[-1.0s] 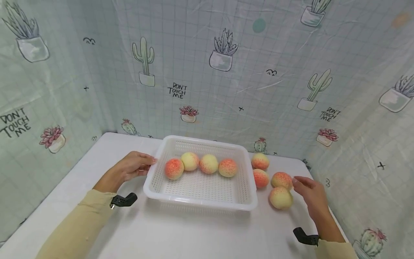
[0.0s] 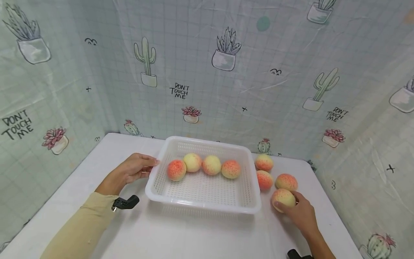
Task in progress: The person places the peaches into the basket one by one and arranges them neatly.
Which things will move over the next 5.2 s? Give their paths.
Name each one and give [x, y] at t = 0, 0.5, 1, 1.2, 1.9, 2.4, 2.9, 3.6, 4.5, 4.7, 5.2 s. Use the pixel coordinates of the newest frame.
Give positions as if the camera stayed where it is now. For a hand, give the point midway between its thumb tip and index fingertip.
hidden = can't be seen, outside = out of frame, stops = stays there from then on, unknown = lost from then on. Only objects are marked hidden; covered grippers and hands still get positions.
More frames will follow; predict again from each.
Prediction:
pale yellow peach with pink blush: [283, 200] [287, 199] [289, 195] [288, 193] [278, 183] [269, 179] [259, 175] [245, 170] [223, 165] [218, 164] [210, 164]
right hand: [283, 197] [287, 195] [288, 191] [286, 189] [277, 179] [267, 176] [258, 172] [242, 168] [218, 166] [214, 166] [205, 165]

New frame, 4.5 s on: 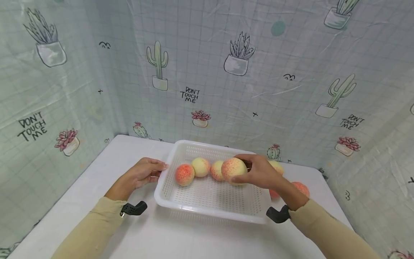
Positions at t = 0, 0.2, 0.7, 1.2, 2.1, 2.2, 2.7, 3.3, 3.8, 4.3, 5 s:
pale yellow peach with pink blush: [234, 171] [229, 171] [220, 169] [214, 172] [208, 175] [207, 175] [205, 177] [204, 178] [204, 180] [203, 182] [202, 184]
right hand: [229, 172] [224, 172] [215, 171] [208, 173] [202, 177] [201, 177] [199, 179] [199, 179] [198, 181] stops

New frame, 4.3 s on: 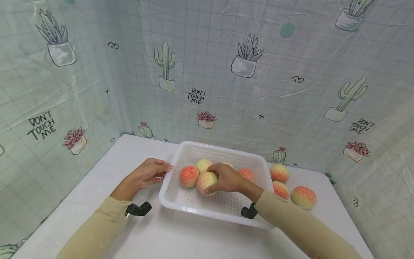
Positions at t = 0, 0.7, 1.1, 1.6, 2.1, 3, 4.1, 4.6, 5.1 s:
right hand: [202, 184] [202, 186] [203, 188] [207, 185] [214, 179] [257, 163] [307, 180] [304, 187] [303, 194]

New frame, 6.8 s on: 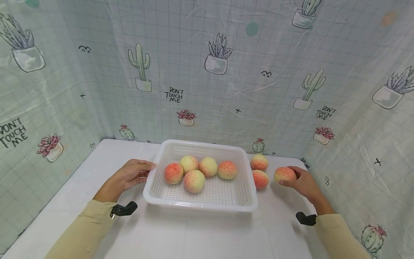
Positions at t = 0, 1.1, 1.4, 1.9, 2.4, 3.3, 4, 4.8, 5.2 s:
orange-pink speckled peach: [285, 176] [280, 173] [278, 172] [275, 171] [272, 170] [265, 168] [259, 167] [251, 166] [246, 167]
right hand: [281, 176] [276, 172] [274, 172] [271, 170] [269, 169] [262, 167] [256, 167] [247, 166] [242, 166]

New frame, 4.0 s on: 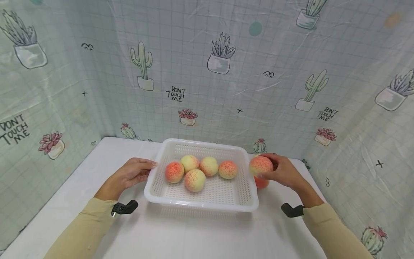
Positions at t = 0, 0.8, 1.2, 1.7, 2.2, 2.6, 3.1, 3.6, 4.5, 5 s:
orange-pink speckled peach: [261, 167] [253, 166] [248, 166] [242, 166] [236, 167] [231, 169] [225, 170] [222, 170] [217, 175] [216, 181]
right hand: [258, 167] [248, 166] [243, 166] [237, 167] [231, 168] [226, 170] [220, 173] [217, 173] [214, 177] [213, 184]

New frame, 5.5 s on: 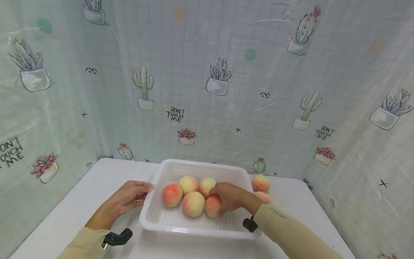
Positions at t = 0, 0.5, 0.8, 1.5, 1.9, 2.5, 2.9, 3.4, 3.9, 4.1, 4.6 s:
red-topped peach: [262, 199] [262, 199] [262, 199] [262, 199] [262, 199] [262, 199] [262, 199] [263, 196] [264, 193] [266, 192] [270, 188]
right hand: [211, 208] [214, 201] [217, 202] [222, 188] [240, 172] [262, 179] [259, 193] [257, 196] [260, 194] [262, 193] [266, 189]

